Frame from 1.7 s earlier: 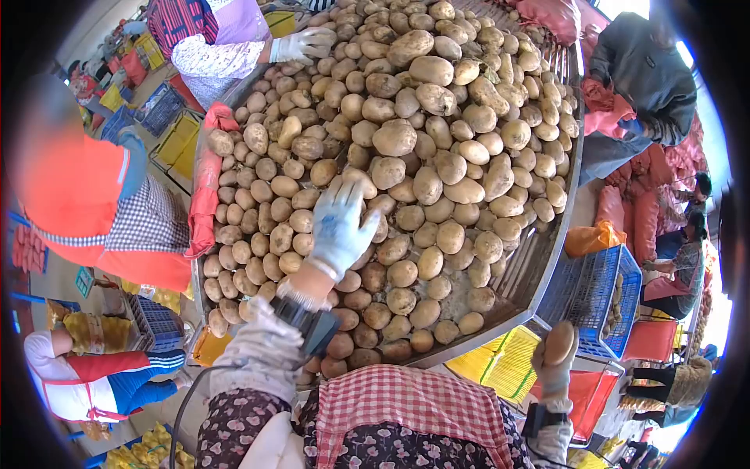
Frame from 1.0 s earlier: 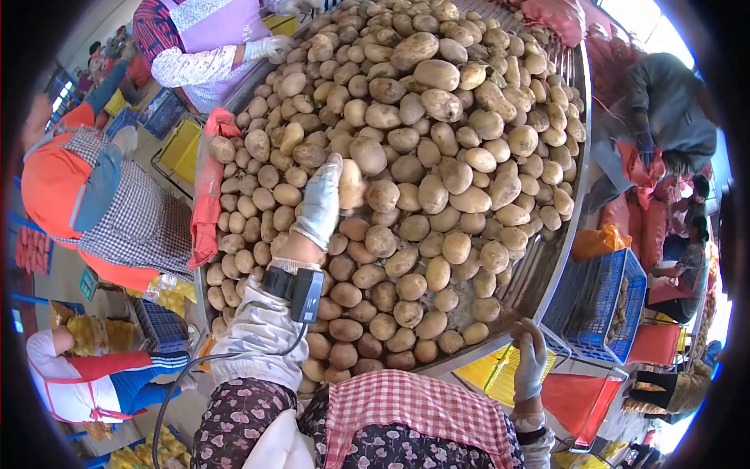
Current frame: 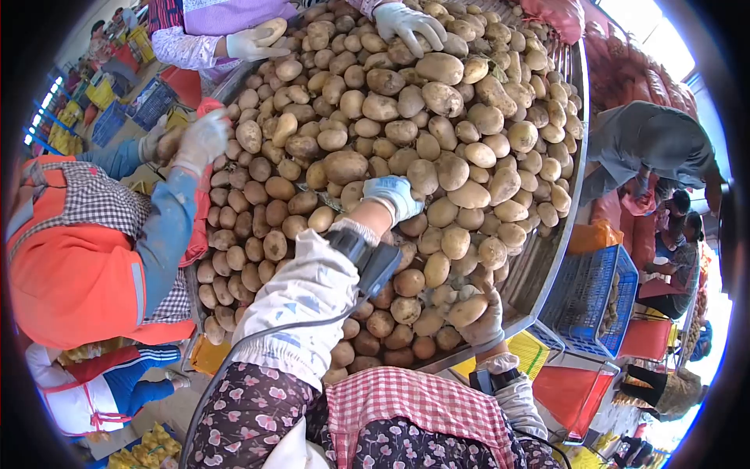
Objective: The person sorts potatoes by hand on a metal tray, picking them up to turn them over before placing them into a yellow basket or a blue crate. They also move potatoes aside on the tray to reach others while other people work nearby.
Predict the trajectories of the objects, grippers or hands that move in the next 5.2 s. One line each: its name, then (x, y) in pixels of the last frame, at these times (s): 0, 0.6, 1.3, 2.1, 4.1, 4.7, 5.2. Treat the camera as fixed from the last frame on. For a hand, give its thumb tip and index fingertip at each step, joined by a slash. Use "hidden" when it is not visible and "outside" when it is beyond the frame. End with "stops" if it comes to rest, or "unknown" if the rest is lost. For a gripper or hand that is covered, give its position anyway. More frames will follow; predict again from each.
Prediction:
oblong pale potato: (466, 311) (480, 312) (482, 325) (535, 340) hidden hidden hidden
round golden potato: hidden (472, 276) (463, 263) (365, 288) stops
large tan potato: hidden hidden hidden hidden (346, 209) (401, 291) (418, 336)
round tan potato: hidden hidden hidden hidden (457, 253) (423, 333) (433, 369)
left hand: (426, 204)/(403, 193) (377, 276)/(365, 237) (375, 280)/(360, 239) (322, 317)/(303, 287) (317, 190)/(357, 199) (391, 284)/(394, 255) (415, 336)/(410, 301)
right hand: (488, 287)/(468, 287) (505, 280)/(473, 264) (508, 280)/(472, 272) (539, 327)/(526, 321) (472, 223)/(445, 220) (415, 313)/(402, 264) (435, 344)/(402, 308)

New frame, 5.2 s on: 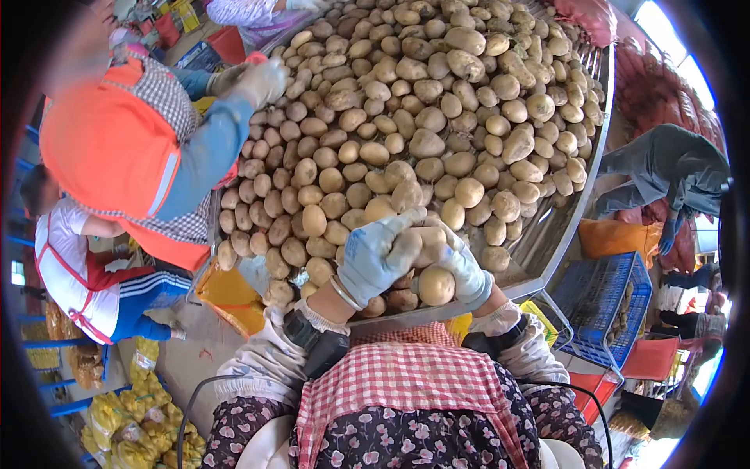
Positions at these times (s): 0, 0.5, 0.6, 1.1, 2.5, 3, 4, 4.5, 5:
large tan potato: (424, 245) (556, 299) (546, 318) hidden hidden hidden hidden hidden hidden
round tan potato: (436, 285) (555, 326) (546, 342) hidden hidden hidden hidden hidden hidden
handful of small potatoes: hidden hidden hidden hidden (396, 143) (436, 172) (447, 229) (455, 220) (460, 231)
left hand: (421, 242)/(420, 210) (275, 236)/(292, 245) (222, 253)/(237, 265) (214, 285)/(208, 277) (399, 152)/(387, 142) (433, 173)/(431, 151) (356, 134)/(366, 119) (405, 164)/(404, 133) (333, 122)/(322, 105)
right hand: (439, 247)/(411, 220) (552, 305)/(545, 292) (564, 325)/(568, 323) (399, 273)/(400, 243) (440, 233)/(435, 230) (477, 204)/(458, 191) (469, 195)/(445, 191) (486, 199)/(454, 182) (448, 228)/(482, 209)

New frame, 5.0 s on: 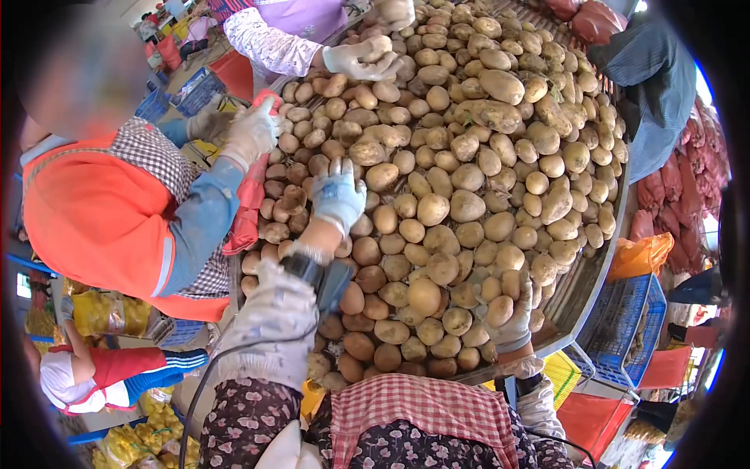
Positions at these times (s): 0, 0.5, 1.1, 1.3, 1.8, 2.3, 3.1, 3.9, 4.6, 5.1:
handful of small potatoes: (500, 300) (492, 302) (525, 321) (535, 327) (558, 341) (570, 401) hidden hidden hidden hidden
left hand: (364, 183)/(349, 161) (417, 221)/(408, 215) (416, 262)/(408, 223) (414, 257)/(405, 228) (409, 320)/(409, 281) (409, 306)/(407, 273) (394, 342)/(392, 325) (364, 347)/(376, 340) (356, 394)/(362, 362) (358, 463)/(382, 422)
right hand: (489, 298)/(522, 276) (485, 299)/(479, 287) (472, 280)/(475, 263) (499, 291)/(498, 275) (583, 331)/(570, 312) (586, 407)/(587, 388) (615, 377)/(610, 379) (336, 334)/(329, 307) (340, 317)/(349, 298) (433, 283)/(441, 279)

